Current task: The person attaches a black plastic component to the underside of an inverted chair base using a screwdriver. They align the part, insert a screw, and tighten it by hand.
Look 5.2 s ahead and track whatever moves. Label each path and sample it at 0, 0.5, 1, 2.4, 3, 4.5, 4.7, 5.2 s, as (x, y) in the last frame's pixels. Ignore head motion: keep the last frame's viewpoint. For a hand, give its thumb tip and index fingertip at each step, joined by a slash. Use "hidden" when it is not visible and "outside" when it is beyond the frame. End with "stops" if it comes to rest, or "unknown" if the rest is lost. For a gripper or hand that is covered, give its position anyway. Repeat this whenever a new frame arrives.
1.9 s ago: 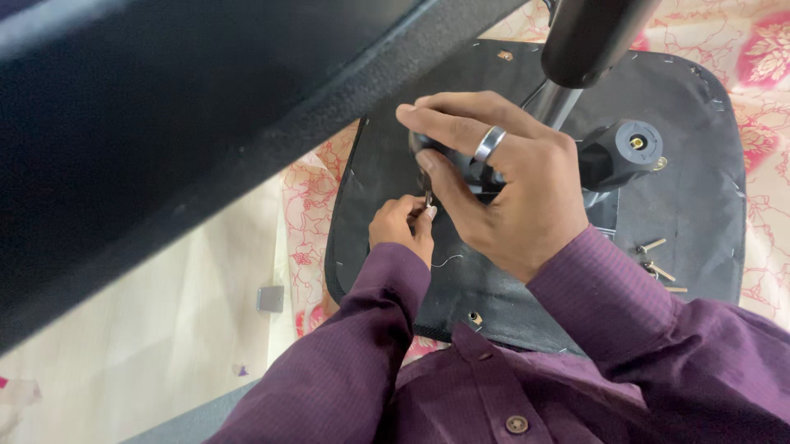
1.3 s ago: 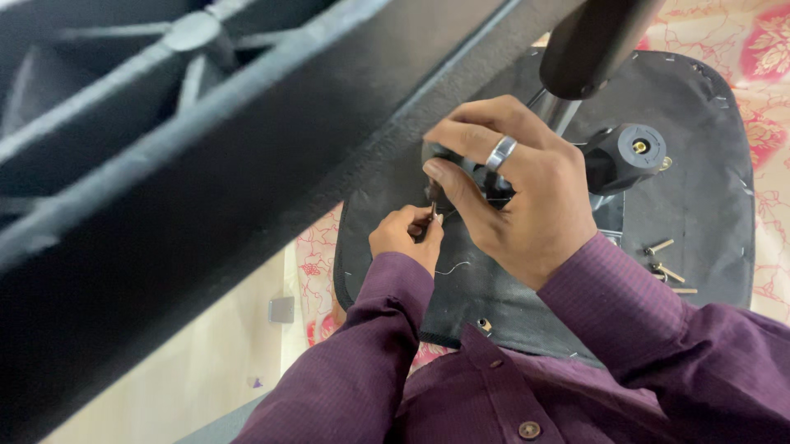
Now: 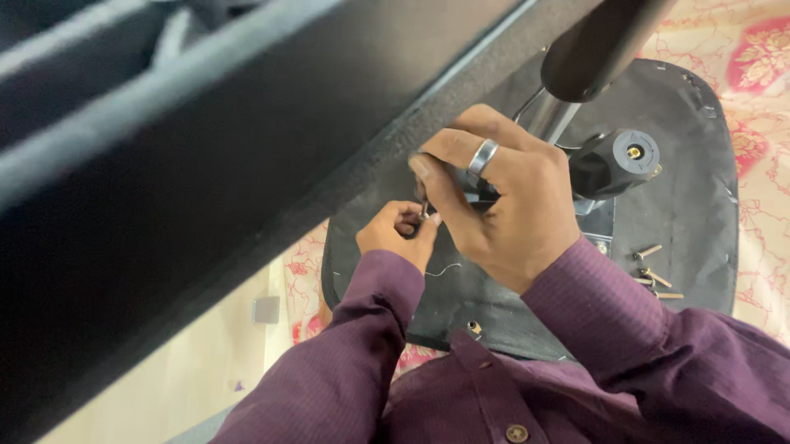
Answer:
black-handled screwdriver: (423, 185) (435, 169) (429, 169) (426, 176) (427, 166) (431, 171) (432, 163) (432, 156)
right hand: (425, 165)/(421, 152) (440, 156)/(432, 117) (421, 169)/(410, 132) (440, 180)/(433, 147) (420, 179)/(419, 142) (418, 172)/(416, 130) (444, 159)/(429, 118) (432, 160)/(453, 151)

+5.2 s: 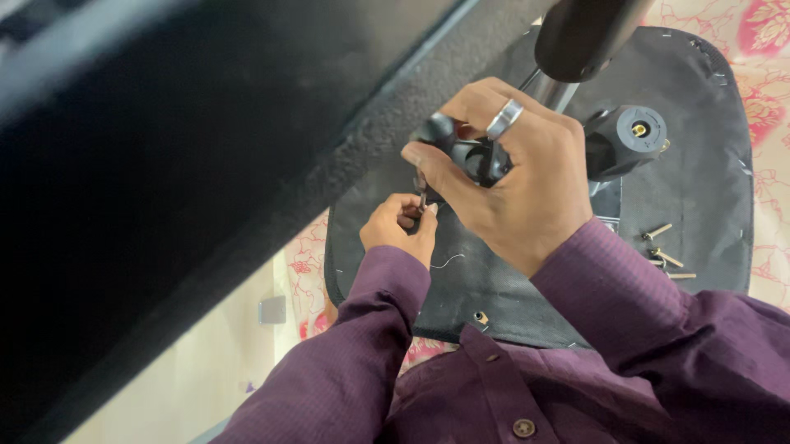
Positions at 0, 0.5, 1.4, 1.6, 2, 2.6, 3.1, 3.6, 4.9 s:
black-handled screwdriver: (428, 150) (439, 151) (422, 170) (420, 170) (427, 159) (435, 158) (440, 149) (444, 144) (427, 149)
right hand: (426, 158)/(447, 146) (421, 162)/(422, 120) (413, 197)/(411, 168) (418, 199)/(404, 165) (430, 164)/(415, 122) (435, 155)/(428, 116) (440, 160)/(428, 117) (444, 138)/(431, 95) (418, 134)/(399, 108)

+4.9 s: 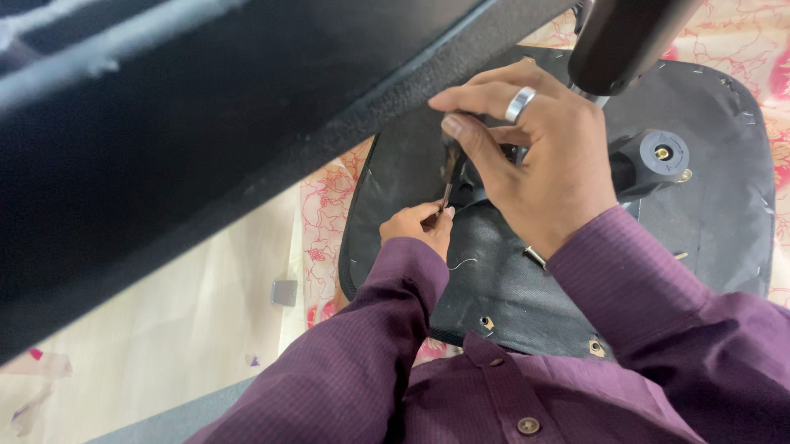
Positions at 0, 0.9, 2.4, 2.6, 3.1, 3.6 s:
black-handled screwdriver: (453, 146) (441, 149) (446, 155) (449, 158) (447, 170) (442, 185)
right hand: (450, 121)/(436, 95) (444, 137)/(442, 127) (436, 145)/(449, 126) (458, 134)/(464, 125) (459, 140)/(462, 118) (453, 142)/(449, 124)

